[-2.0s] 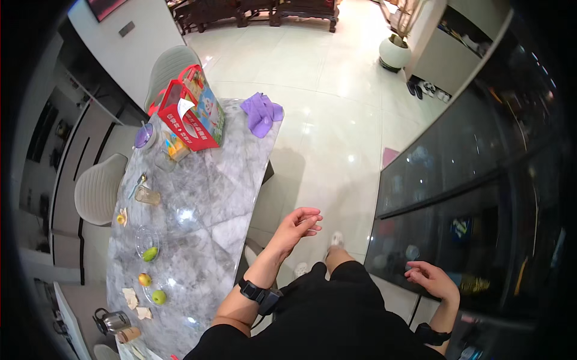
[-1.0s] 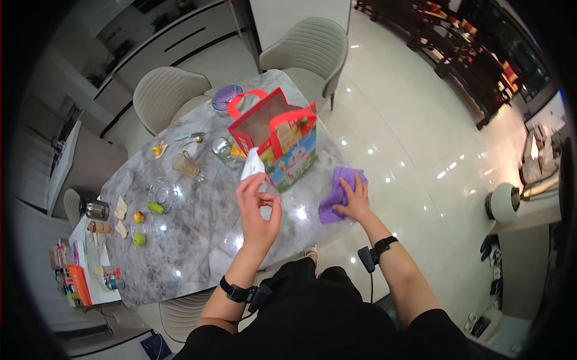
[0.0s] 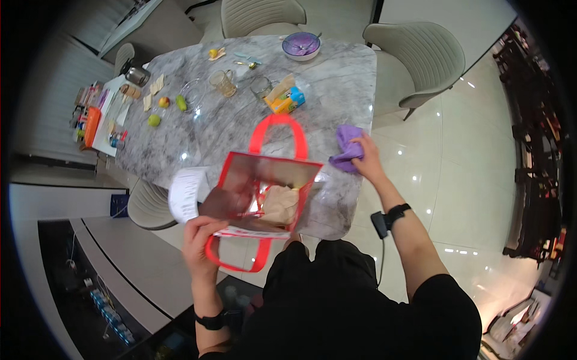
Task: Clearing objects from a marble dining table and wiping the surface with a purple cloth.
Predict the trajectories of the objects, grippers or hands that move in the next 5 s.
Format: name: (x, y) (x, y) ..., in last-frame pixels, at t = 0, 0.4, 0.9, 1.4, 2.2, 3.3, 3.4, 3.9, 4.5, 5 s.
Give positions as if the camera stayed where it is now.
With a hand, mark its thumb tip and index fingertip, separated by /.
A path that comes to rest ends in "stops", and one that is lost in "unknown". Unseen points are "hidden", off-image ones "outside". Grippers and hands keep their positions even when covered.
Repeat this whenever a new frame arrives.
red printed tote bag with receipt: (261, 196) (191, 254) (190, 263) (258, 230) (409, 196) (404, 216) (401, 217) (392, 226) (399, 206) (419, 169)
purple cloth: (347, 148) (311, 191) (316, 187) (318, 147) (323, 148) stops
small red scrap: hidden hidden hidden hidden (418, 119) hidden hidden (350, 185) (395, 185) hidden
left hand: (221, 234)/(224, 226) (169, 298)/(164, 293) (165, 317)/(158, 311) (240, 300)/(226, 294) (441, 244)/(409, 246) (426, 229)/(420, 229) (421, 230)/(416, 230) (408, 237)/(403, 234) (416, 220)/(411, 216) (443, 196)/(440, 189)
right hand: (353, 159)/(353, 144) (327, 206)/(314, 199) (333, 192)/(322, 187) (343, 158)/(330, 144) (432, 123)/(427, 105) (371, 162)/(366, 161) (368, 163)/(362, 162) (350, 172)/(339, 172) (383, 165)/(380, 165) (431, 113)/(420, 96)

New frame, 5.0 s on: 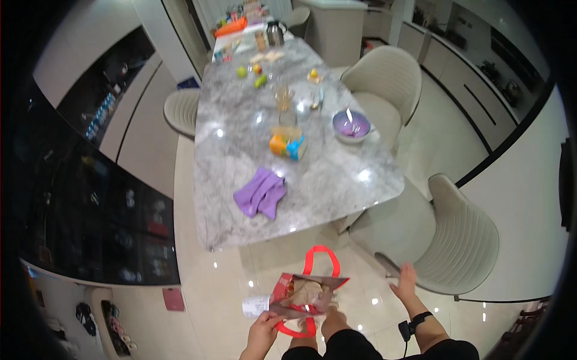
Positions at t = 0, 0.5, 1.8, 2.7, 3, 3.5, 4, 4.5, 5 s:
red printed tote bag with receipt: (305, 295) (289, 303) outside (505, 283) (505, 221) (487, 152) (439, 92) (397, 65) (378, 60)
grey ribbed dining chair: (433, 236) (426, 242) (357, 298) stops
grey ribbed dining chair: (383, 90) (383, 90) (383, 90) (383, 90) (383, 90) (383, 90) (383, 90) (384, 85) (359, 68)
left hand: (280, 325)/(284, 318) (260, 329)/(266, 327) outside (495, 295)/(510, 280) (491, 245)/(498, 240) (480, 160)/(482, 155) (430, 99)/(432, 94) (399, 77)/(400, 71) (392, 71)/(391, 65)
right hand: (389, 287)/(399, 267) (398, 281)/(396, 278) outside (512, 294)/(502, 286) (510, 246)/(499, 244) (486, 142)/(478, 141) (438, 100)/(432, 101) (413, 101)/(407, 98) (377, 82)/(374, 83)

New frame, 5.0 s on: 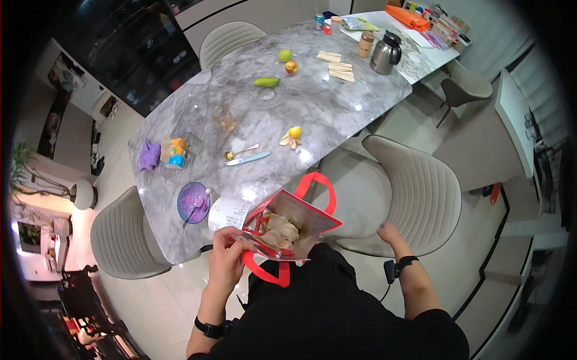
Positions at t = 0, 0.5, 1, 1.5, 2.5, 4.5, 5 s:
red printed tote bag with receipt: (287, 227) (266, 230) (258, 222) (268, 207) (265, 211) (245, 239) (243, 250)
grey ribbed dining chair: (397, 198) (396, 171) stops
lemon half with crumpled tissue: (292, 136) (292, 136) (291, 135) (286, 120) (259, 203) (237, 230) (238, 235)
gold spoon with pale handle: (240, 151) (240, 151) (240, 151) (240, 151) (240, 151) (206, 197) (205, 199)
knife with light blue handle: (248, 158) (248, 158) (248, 158) (248, 158) (248, 158) (198, 190) (207, 168)
left hand: (249, 251)/(250, 248) (237, 256)/(238, 253) (232, 247)/(230, 244) (248, 239)/(247, 234) (249, 246)/(246, 240) (250, 281)/(246, 277) (251, 290)/(247, 287)
right hand: (376, 232)/(379, 227) (301, 171)/(302, 149) (297, 151)/(297, 128) (298, 136)/(286, 133) (260, 161)/(255, 162) (210, 192)/(211, 191) (219, 163)/(212, 162)

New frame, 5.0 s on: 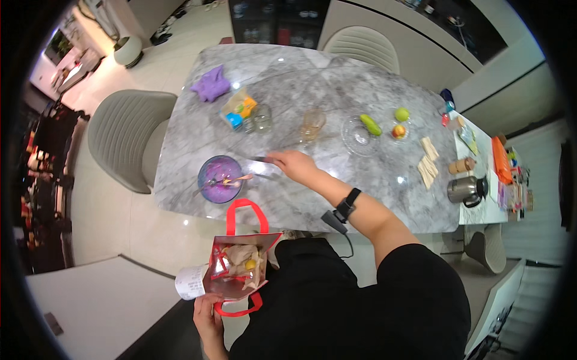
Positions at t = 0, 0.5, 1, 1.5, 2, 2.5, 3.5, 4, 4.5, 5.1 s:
red printed tote bag with receipt: (239, 265) (247, 254) (254, 257) (247, 256) (249, 257) (244, 261) (220, 261) (277, 325) outside outside
lemon half with crumpled tissue: (251, 265) (259, 258) (267, 257) (258, 261) (260, 259) (257, 260) (215, 271) (256, 321) outside hidden
gold spoon with pale handle: (236, 180) (236, 180) (236, 180) (236, 180) (236, 180) (236, 180) (262, 197) (352, 336) outside outside
knife with light blue handle: (264, 159) (333, 184) (329, 176) (321, 176) (313, 194) (249, 163) (317, 294) (351, 350) outside outside
purple bowl with metal utensil: (221, 179) (221, 179) (221, 179) (221, 179) (221, 179) (221, 179) (258, 188) (363, 337) outside outside
left hand: (221, 303)/(221, 300) (220, 290)/(219, 287) (223, 288)/(225, 285) (223, 293)/(223, 290) (222, 292)/(221, 287) (221, 298)/(221, 295) (188, 277)/(193, 276) (238, 315)/(246, 322) outside outside
right hand: (278, 162)/(271, 154) (337, 183)/(337, 180) (337, 169)/(340, 187) (324, 165)/(322, 173) (317, 177)/(308, 184) (242, 166)/(250, 169) (278, 196)/(281, 196) (352, 339)/(353, 336) outside outside

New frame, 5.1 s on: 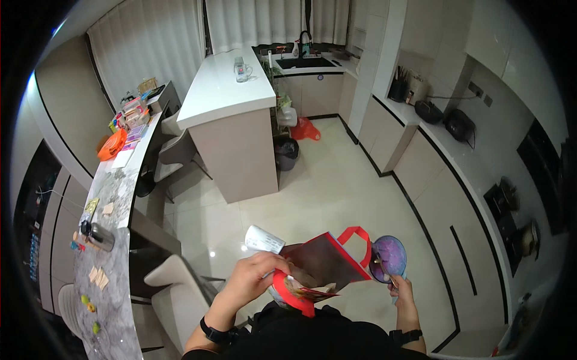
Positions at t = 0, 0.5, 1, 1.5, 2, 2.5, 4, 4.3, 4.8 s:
red printed tote bag with receipt: (317, 267) (331, 148) (342, 98) (315, 67) (297, 68) (304, 65) (341, 130) (345, 150) (294, 209)
gold spoon with pale handle: (388, 273) (396, 208) (373, 116) (342, 80) hidden hidden hidden hidden hidden
knife with light blue handle: (395, 297) (407, 233) (386, 127) (354, 90) hidden hidden hidden hidden hidden
purple bowl with metal utensil: (388, 258) (399, 194) (371, 102) (340, 71) (313, 63) (310, 74) hidden hidden hidden
left hand: (279, 276)/(286, 269) (313, 152)/(318, 146) (324, 100)/(325, 96) (306, 72)/(308, 69) (301, 70)/(300, 68) (311, 64)/(310, 62) (365, 128)/(361, 127) (371, 148)/(371, 146) (318, 204)/(313, 201)
right hand: (394, 275)/(394, 277) (406, 216)/(407, 220) (381, 120)/(381, 122) (349, 83)/(350, 85) (320, 70)/(320, 71) (315, 90)/(313, 90) (273, 103)/(283, 116) (254, 128)/(268, 144) (220, 151)/(224, 172)

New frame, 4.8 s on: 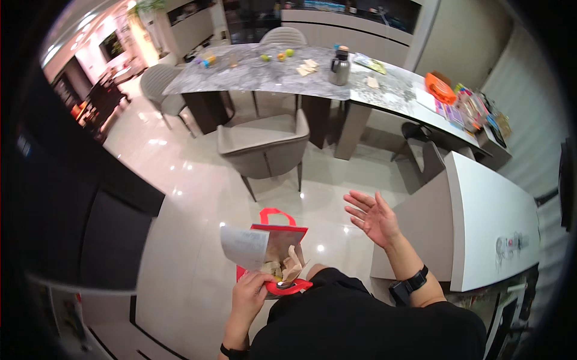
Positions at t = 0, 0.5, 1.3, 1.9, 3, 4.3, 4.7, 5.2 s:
red printed tote bag with receipt: (275, 256) (347, 163) (348, 84) (332, 79) (336, 76) (337, 83) (330, 85) (320, 75)
beige paper napkin: (372, 83) (372, 83) (372, 83) (367, 84) (377, 57) (342, 76) (318, 85) (312, 79)
steel thermos jug with black lid: (340, 67) (340, 67) (340, 67) (340, 67) (362, 61) (341, 52) stops
left hand: (268, 284)/(272, 280) (317, 167)/(323, 160) (332, 90)/(335, 85) (336, 81)/(336, 78) (343, 81)/(342, 78) (346, 87)/(345, 84) (346, 89)/(345, 85) (327, 55)/(320, 61)
right hand: (379, 192)/(352, 194) (416, 152)/(406, 150) (382, 98)/(381, 98) (366, 97)/(364, 90) (365, 63)/(365, 66) (343, 81)/(341, 80) (322, 101)/(316, 94) (313, 96)/(310, 88)

